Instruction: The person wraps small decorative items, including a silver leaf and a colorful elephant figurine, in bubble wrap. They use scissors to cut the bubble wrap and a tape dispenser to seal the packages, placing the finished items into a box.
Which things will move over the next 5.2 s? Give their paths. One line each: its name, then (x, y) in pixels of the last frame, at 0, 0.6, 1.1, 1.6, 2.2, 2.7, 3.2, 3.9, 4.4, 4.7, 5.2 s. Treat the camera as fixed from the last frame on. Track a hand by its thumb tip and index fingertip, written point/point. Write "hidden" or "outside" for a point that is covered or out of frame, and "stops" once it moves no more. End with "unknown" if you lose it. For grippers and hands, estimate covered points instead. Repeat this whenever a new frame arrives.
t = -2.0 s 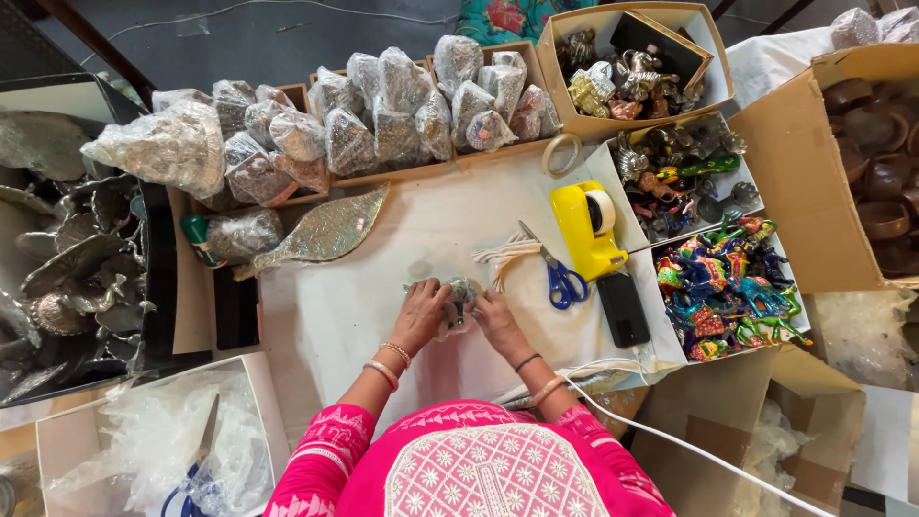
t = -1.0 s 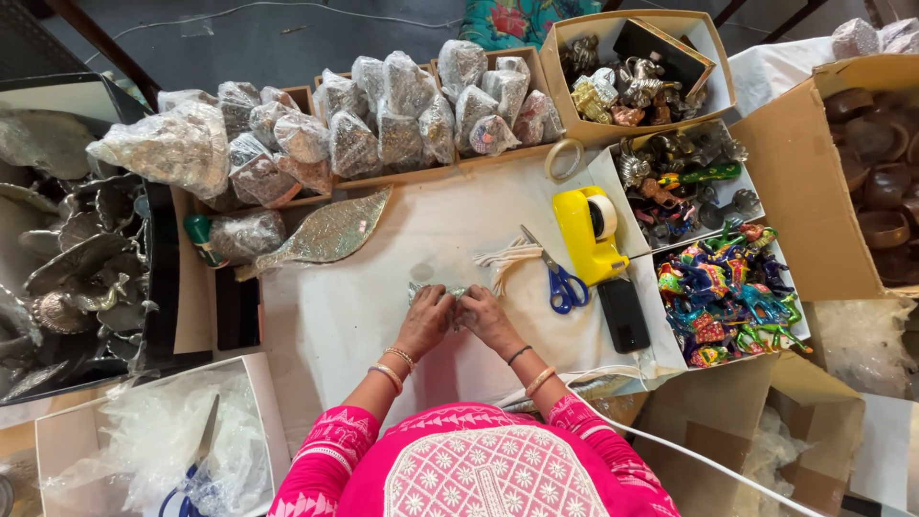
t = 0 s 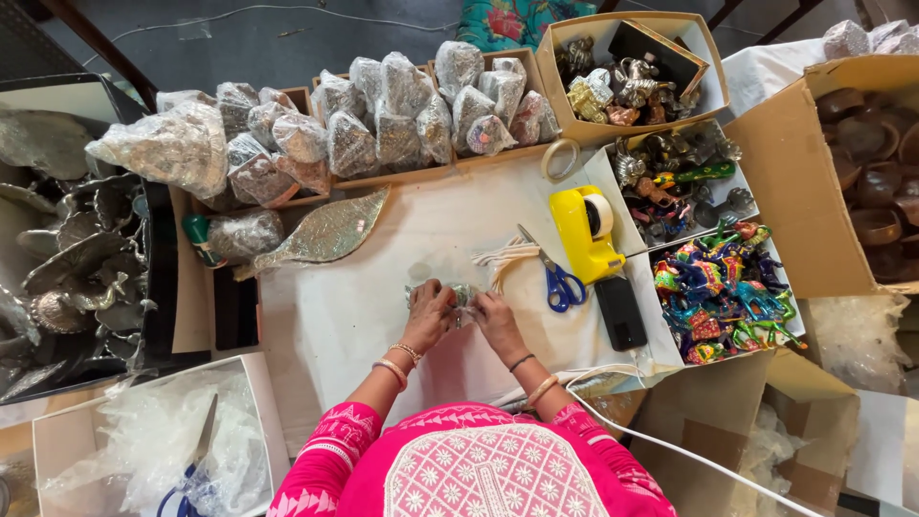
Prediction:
right hand: (473, 312)/(474, 305) (463, 315)/(465, 297) (465, 308)/(465, 297) (473, 318)/(468, 296) (471, 326)/(482, 328) (473, 319)/(473, 311) (467, 319)/(462, 312) (482, 318)/(483, 309) (479, 337)/(470, 317) (489, 314)/(483, 302) (627, 272)/(625, 280)

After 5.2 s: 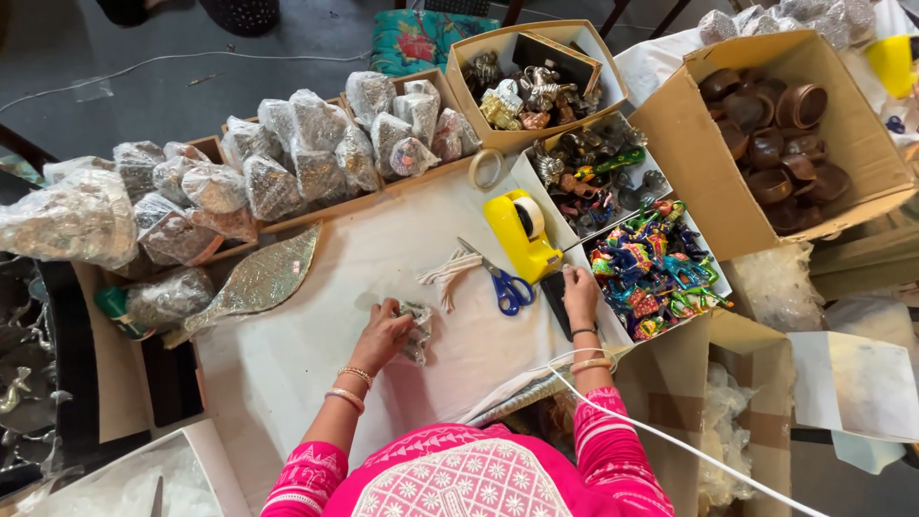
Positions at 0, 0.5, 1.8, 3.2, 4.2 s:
right hand: (565, 266)/(566, 273) (559, 264)/(561, 263) (421, 316)/(421, 314) (420, 331)/(422, 311) (426, 331)/(428, 312)

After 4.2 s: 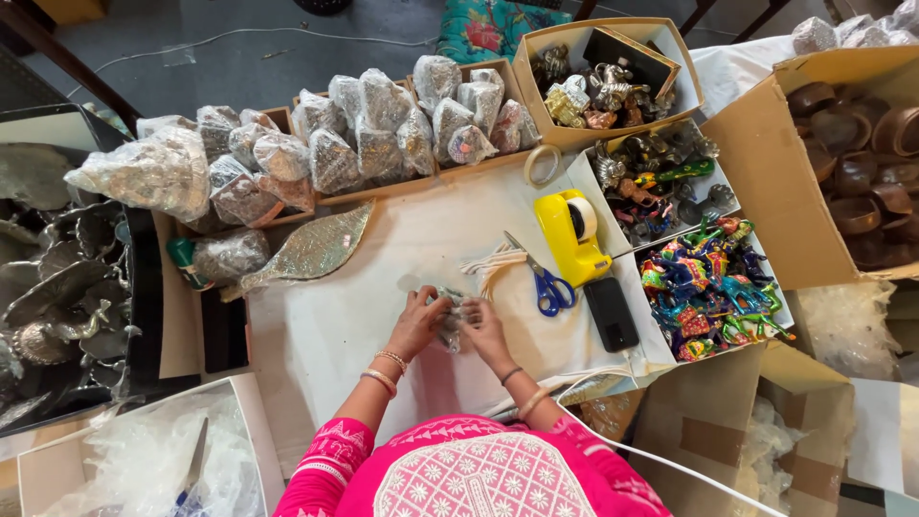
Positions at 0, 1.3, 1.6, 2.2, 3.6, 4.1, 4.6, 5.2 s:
greenish-silver figurine in bubble wrap: (447, 314) (443, 303) (419, 302) (393, 299) (266, 212) (267, 215) (269, 227) (269, 227)
left hand: (439, 321)/(449, 304) (439, 321)/(431, 295) (415, 316)/(411, 295) (397, 313)/(383, 293) (277, 227)/(256, 210) (273, 235)/(242, 214) (348, 306)/(333, 285) (364, 370)/(325, 346)
right hand: (461, 322)/(465, 304) (470, 299)/(445, 298) (454, 298)/(427, 299) (417, 310)/(411, 291) (424, 318)/(422, 306) stops

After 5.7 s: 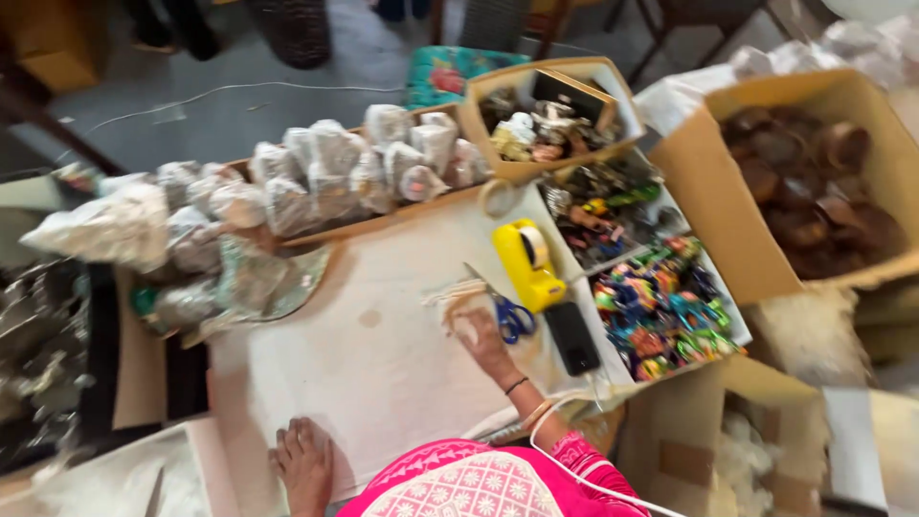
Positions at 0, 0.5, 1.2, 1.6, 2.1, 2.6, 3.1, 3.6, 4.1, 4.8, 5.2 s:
dark blue painted animal figurine: hidden (629, 302) (629, 297) (447, 342) (407, 377) (440, 353) (546, 280) (595, 267) hidden hidden hidden
blue painted animal figurine with red-green saddle: hidden hidden hidden hidden (664, 269) (645, 264) (677, 269) (658, 288) (598, 281) (344, 425) (323, 416)
white striped cloth: (455, 299) (455, 299) (455, 299) (455, 299) (455, 299) (455, 299) (455, 299) (455, 299) (455, 299) (414, 322) (355, 381)
left hand: (332, 441)/(300, 418) (343, 428)/(334, 404) (366, 422)/(367, 404) (419, 363)/(424, 340) (399, 367)/(404, 361) (436, 346)/(437, 339) (549, 281)/(544, 274) (597, 278)/(589, 258) (537, 268)/(557, 273) (351, 429)/(350, 400) (359, 413)/(359, 398)
right hand: (459, 335)/(456, 314) (620, 298)/(629, 291) (619, 284)/(636, 284) (462, 343)/(467, 328) (632, 266)/(647, 259) (614, 265)/(640, 254) (669, 268)/(682, 263) (647, 298)/(667, 285) (574, 292)/(599, 278) (412, 331)/(409, 307) (320, 414)/(301, 402)

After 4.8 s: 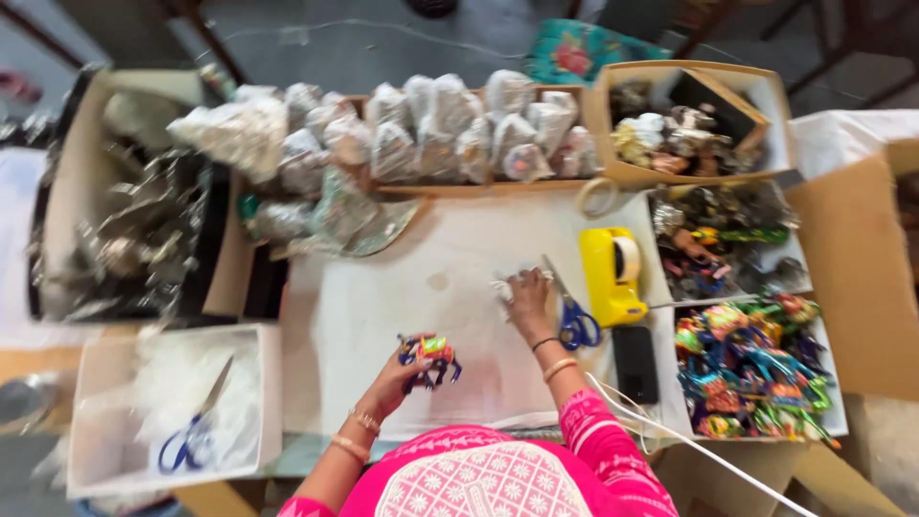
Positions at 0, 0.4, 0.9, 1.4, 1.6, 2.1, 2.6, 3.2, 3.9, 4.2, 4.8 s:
blue painted animal figurine with red-green saddle: (429, 358) (413, 341) (410, 327) (406, 323) (395, 317) (377, 312) stops
white striped cloth: (510, 292) (454, 323) (426, 327) (432, 327) (506, 313) (527, 292) (525, 309) stops
clear bubble wrap sheet: hidden hidden hidden hidden hidden hidden (240, 405) (287, 405) (341, 333) (379, 305) (476, 303)
left hand: (427, 363)/(431, 338) (432, 352)/(436, 339) (420, 329)/(419, 310) (417, 321)/(411, 307) (403, 311)/(395, 305) (377, 342)/(355, 323) (235, 423)/(221, 417) (257, 417)/(258, 400) (230, 412)/(218, 395) (295, 383)/(272, 358) (414, 331)/(413, 334)
right hand: (503, 299)/(508, 276) (409, 339)/(396, 321) (432, 338)/(431, 307) (449, 355)/(437, 347) (520, 330)/(507, 318) (521, 321)/(517, 300) (388, 331)/(377, 325) (321, 397)/(305, 396) (418, 338)/(417, 331) (447, 339)/(458, 332) (526, 294)/(533, 288)

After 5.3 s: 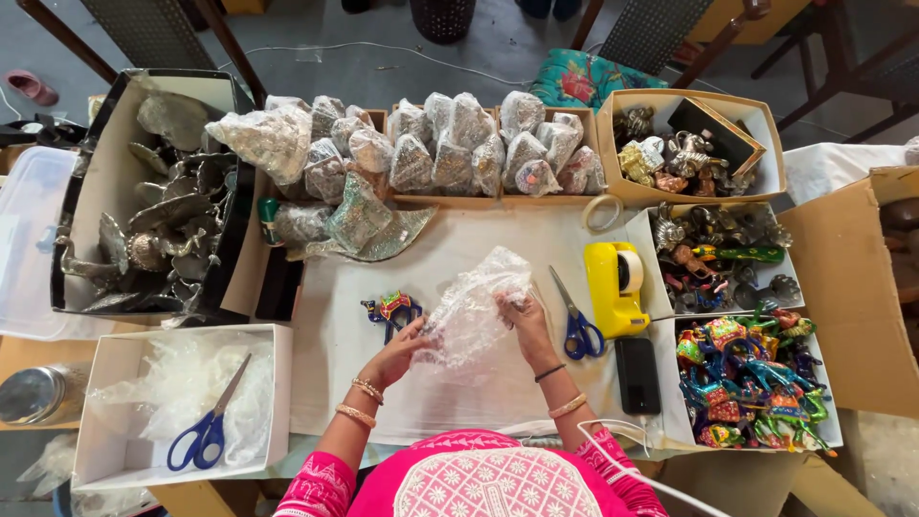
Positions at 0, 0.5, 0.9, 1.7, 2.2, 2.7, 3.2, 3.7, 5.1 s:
clear bubble wrap sheet: (475, 306) (469, 324) (477, 320) (484, 330) (485, 332) (465, 325) (480, 324) (474, 320) (466, 320)
left hand: (430, 339)/(440, 320) (445, 321)/(441, 325) (448, 341)/(446, 335) (469, 310)/(459, 316) (479, 322)/(472, 327) (455, 299)/(454, 303) (471, 311)/(463, 287) (480, 367)/(482, 316) (468, 356)/(459, 325)
right hand: (500, 299)/(496, 296) (490, 307)/(489, 306) (497, 305)/(500, 294) (502, 308)/(500, 302) (500, 303)/(504, 307) (498, 356)/(493, 340) (494, 343)/(498, 333) (508, 332)/(512, 336) (575, 317)/(579, 309)

